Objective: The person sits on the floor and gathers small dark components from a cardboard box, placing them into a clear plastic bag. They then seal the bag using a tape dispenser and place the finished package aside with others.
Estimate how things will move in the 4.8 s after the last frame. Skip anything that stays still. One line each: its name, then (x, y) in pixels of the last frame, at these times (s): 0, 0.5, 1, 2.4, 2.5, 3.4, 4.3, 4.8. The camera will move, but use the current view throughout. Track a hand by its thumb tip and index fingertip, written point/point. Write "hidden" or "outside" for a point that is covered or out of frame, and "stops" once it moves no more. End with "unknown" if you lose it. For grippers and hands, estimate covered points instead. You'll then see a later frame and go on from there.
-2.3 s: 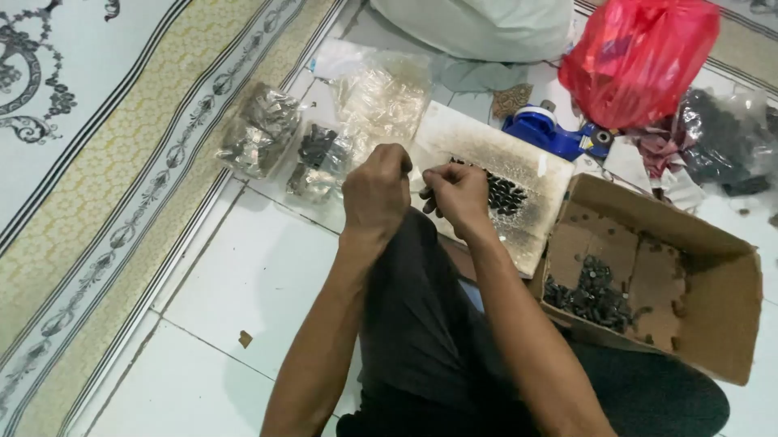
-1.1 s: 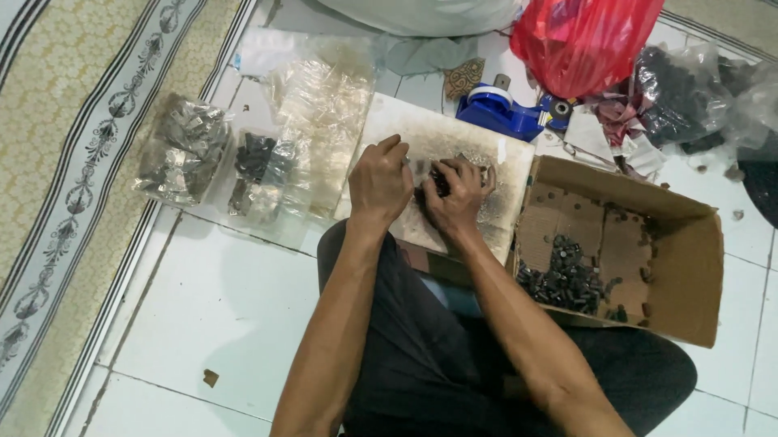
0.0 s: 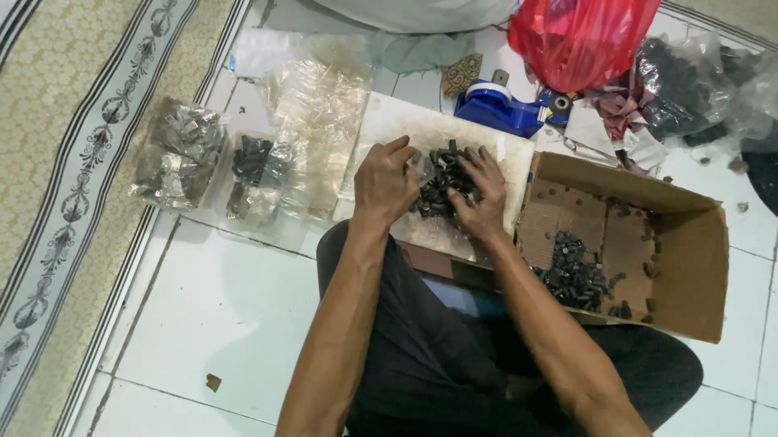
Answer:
clear plastic bag: (416, 168) (364, 170) (374, 166) (374, 171) (362, 170) (360, 171) (368, 159) (371, 159)
bunch of small dark components: (442, 182) (446, 185) (456, 191) (445, 199) (445, 199) (442, 192) (456, 189) (469, 195)
left hand: (407, 169)/(416, 152) (414, 185)/(428, 155) (423, 185)/(436, 155) (428, 176)/(431, 145) (418, 169)/(427, 162) (416, 148)/(436, 125) (449, 163)/(466, 127) (450, 166)/(466, 131)
right hand: (447, 187)/(458, 158) (440, 174)/(441, 163) (495, 141)/(485, 161) (443, 169)/(450, 161) (443, 158)/(445, 150) (441, 192)/(472, 165) (451, 172)/(460, 180) (501, 133)/(487, 165)

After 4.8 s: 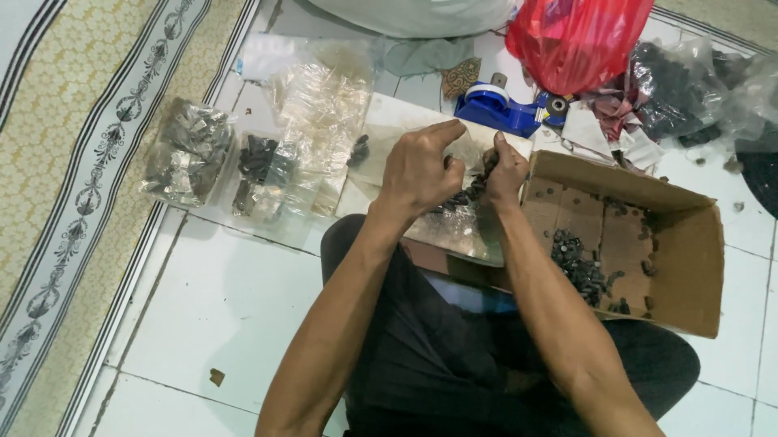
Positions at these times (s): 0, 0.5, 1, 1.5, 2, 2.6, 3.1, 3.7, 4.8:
bunch of small dark components: (469, 191) (480, 179) (457, 206) (457, 206) (457, 206) (445, 192) (449, 187) (449, 210) (449, 210)
left hand: (451, 159)/(466, 126) (449, 161)/(466, 127) (454, 163)/(469, 126) (460, 167)/(469, 129) (460, 167)/(469, 128) (427, 139)/(436, 99) (438, 158)/(449, 119) (443, 167)/(454, 129) (452, 172)/(467, 135)
right hand: (500, 132)/(487, 163) (515, 132)/(496, 153) (562, 102)/(532, 123) (505, 116)/(498, 136) (500, 119)/(491, 135) (448, 193)/(482, 160) (434, 176)/(450, 173) (497, 148)/(497, 152) (491, 112)/(489, 137)

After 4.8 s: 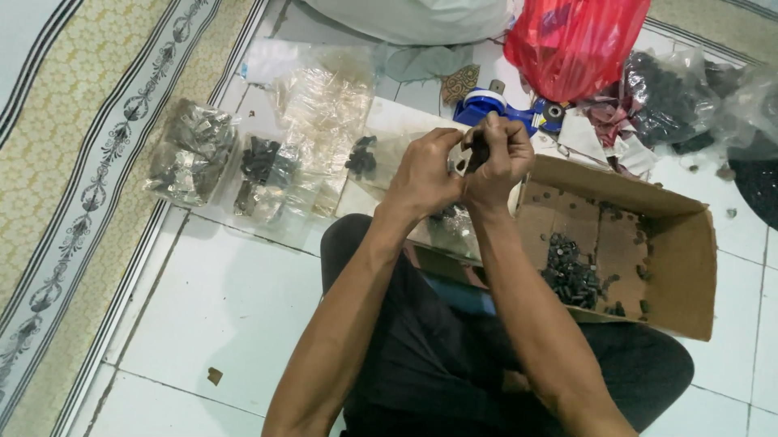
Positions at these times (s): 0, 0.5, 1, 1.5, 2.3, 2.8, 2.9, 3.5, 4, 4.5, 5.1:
bunch of small dark components: (447, 212) (447, 212) (447, 212) (430, 185) (455, 189) (468, 194) (471, 192) (454, 216) stops
left hand: (452, 174)/(468, 139) (452, 176)/(467, 138) (451, 176)/(465, 139) (401, 132)/(411, 94) (438, 166)/(451, 130) (448, 176)/(460, 142) (450, 178)/(460, 144) (451, 179)/(464, 142) (451, 178)/(465, 150) (453, 178)/(466, 143) (451, 177)/(462, 140)
right hand: (490, 116)/(488, 140) (507, 139)/(491, 149) (503, 145)/(483, 138) (418, 208)/(449, 162) (442, 183)/(452, 184) (490, 144)/(486, 167) (500, 140)/(492, 164) (543, 113)/(529, 132) (491, 129)/(490, 144) (488, 136)/(487, 148) (492, 143)/(486, 153)

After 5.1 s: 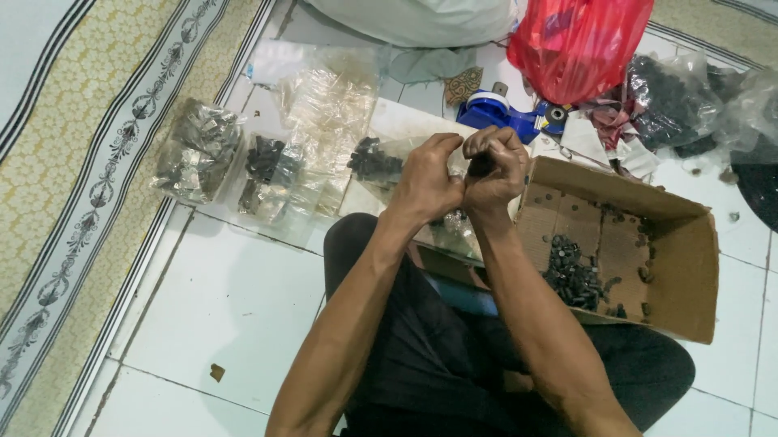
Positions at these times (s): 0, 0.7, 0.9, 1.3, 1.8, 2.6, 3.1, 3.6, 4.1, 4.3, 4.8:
clear plastic bag: (383, 163) (382, 163) (383, 163) (372, 159) (359, 155) (385, 163) stops
bunch of small dark components: (452, 217) (452, 217) (452, 217) (437, 201) (426, 189) (465, 220) stops
left hand: (453, 178)/(465, 141) (457, 180)/(467, 143) (447, 173)/(458, 138) (392, 120)/(407, 84) (424, 142)/(436, 106) (457, 175)/(469, 148) (457, 175)/(470, 146) (458, 178)/(468, 144) stops
right hand: (494, 144)/(488, 155) (499, 154)/(485, 165) (520, 152)/(492, 147) (424, 228)/(460, 166) (403, 186)/(412, 177) (492, 149)/(483, 172) (472, 156)/(488, 174) (529, 144)/(518, 159) (495, 138)/(490, 166) (510, 133)/(491, 164) (510, 132)/(491, 154)

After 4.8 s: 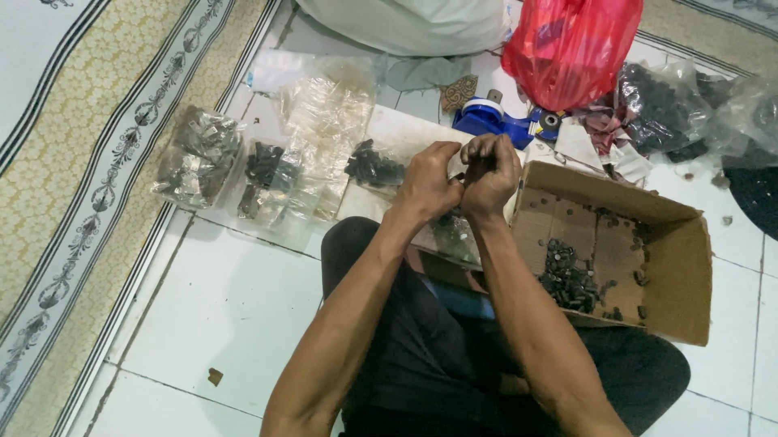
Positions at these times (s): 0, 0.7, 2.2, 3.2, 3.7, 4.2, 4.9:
clear plastic bag: (382, 166) (361, 160) (383, 167) (384, 166) (383, 168) (383, 167) (360, 157)
bunch of small dark components: (447, 217) (447, 217) (447, 217) (447, 217) (447, 217) (447, 217) (445, 193)
left hand: (456, 180)/(464, 144) (421, 156)/(430, 122) (449, 187)/(458, 153) (454, 187)/(461, 152) (454, 190)/(460, 154) (453, 190)/(461, 154) (418, 145)/(428, 110)
right hand: (506, 136)/(487, 158) (477, 156)/(478, 152) (511, 157)/(501, 177) (482, 137)/(485, 161) (481, 145)/(483, 160) (482, 159)/(474, 161) (419, 205)/(451, 168)

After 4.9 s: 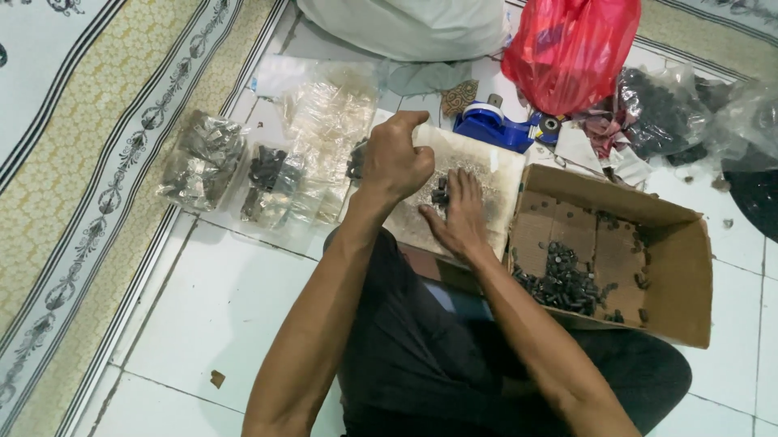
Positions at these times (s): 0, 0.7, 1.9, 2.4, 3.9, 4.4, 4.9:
clear plastic bag: (360, 160) (387, 172) (388, 175) (387, 174) (381, 172) (456, 176) (465, 200)
bunch of small dark components: (442, 194) hidden (499, 172) (473, 177) (373, 176) (457, 209) (469, 242)
left hand: (417, 148)/(426, 114) (457, 182)/(461, 152) (452, 188)/(468, 159) (456, 190)/(466, 160) (441, 182)/(457, 161) (438, 144)/(444, 144) (449, 147)/(469, 160)
right hand: (419, 208)/(450, 171) (429, 203)/(445, 196) (522, 132)/(504, 154) (485, 141)/(483, 166) (455, 161)/(454, 149) (501, 129)/(499, 108) (514, 190)/(511, 162)

